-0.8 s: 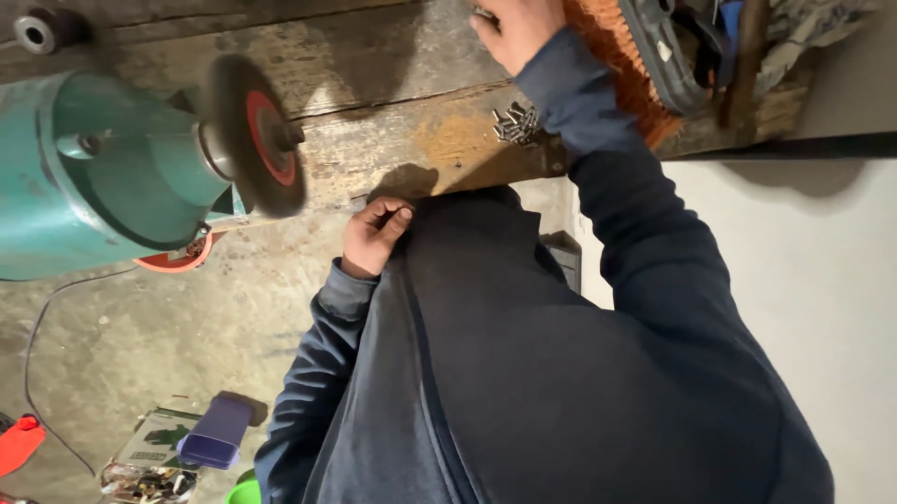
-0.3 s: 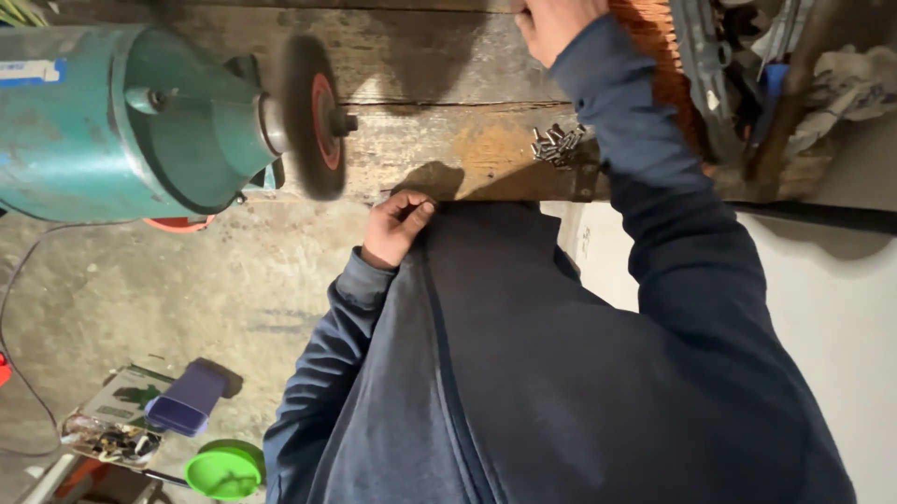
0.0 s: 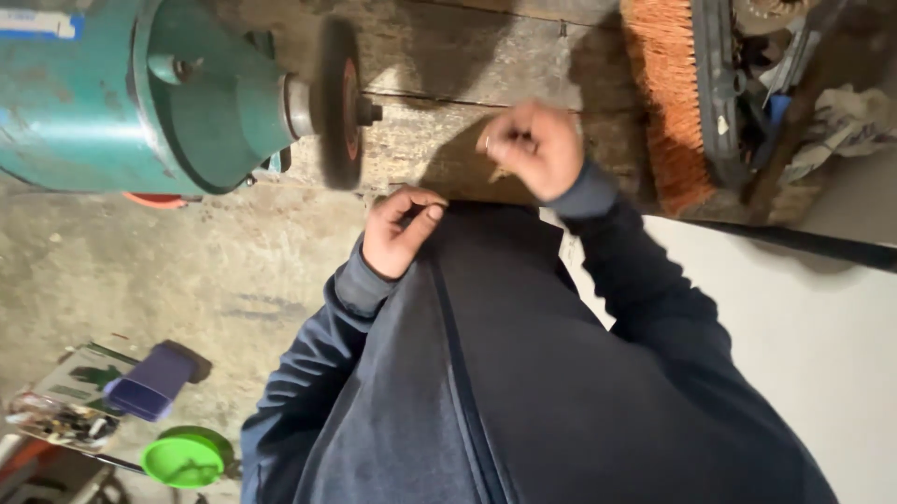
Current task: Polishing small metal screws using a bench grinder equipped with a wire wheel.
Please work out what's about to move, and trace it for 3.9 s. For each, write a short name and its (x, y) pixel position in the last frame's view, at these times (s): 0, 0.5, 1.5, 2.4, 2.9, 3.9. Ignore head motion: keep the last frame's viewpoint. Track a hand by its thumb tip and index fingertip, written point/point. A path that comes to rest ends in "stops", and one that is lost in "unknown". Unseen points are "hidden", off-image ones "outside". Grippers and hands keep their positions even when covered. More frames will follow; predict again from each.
small metal screw: (486, 143) (419, 236) (371, 188) (360, 206) (370, 251) (377, 242)
left hand: (437, 209)/(438, 202) (404, 246)/(402, 231) (360, 206)/(357, 197) (347, 226)/(345, 210) (355, 259)/(361, 246) (370, 256)/(363, 249)
right hand: (496, 136)/(499, 136) (425, 234)/(427, 222) (383, 186)/(375, 185) (376, 205)/(374, 215) (384, 254)/(388, 248) (385, 243)/(388, 232)

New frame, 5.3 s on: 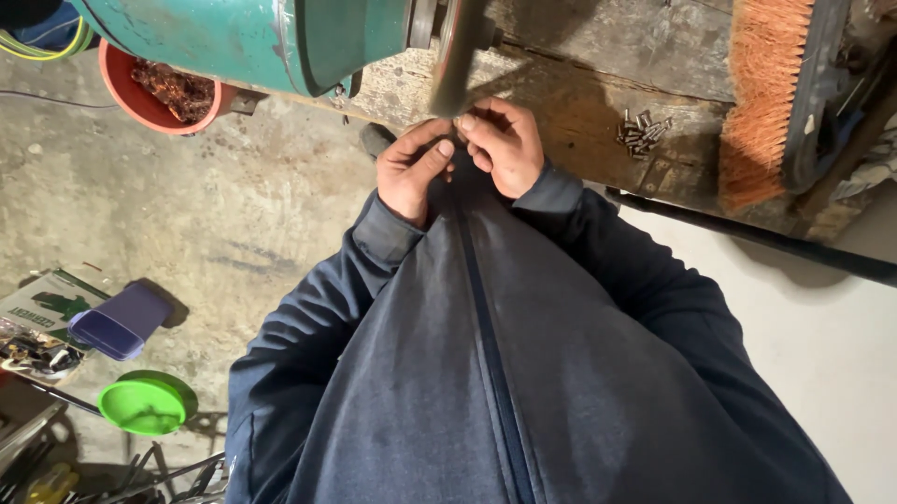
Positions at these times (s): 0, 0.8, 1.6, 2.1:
left hand: (446, 148)/(447, 125) (448, 152)/(445, 123) (447, 149)/(449, 126) (508, 153)/(509, 164)
right hand: (467, 119)/(463, 120) (468, 112)/(464, 122) (474, 113)/(468, 122) (644, 107)/(649, 103)

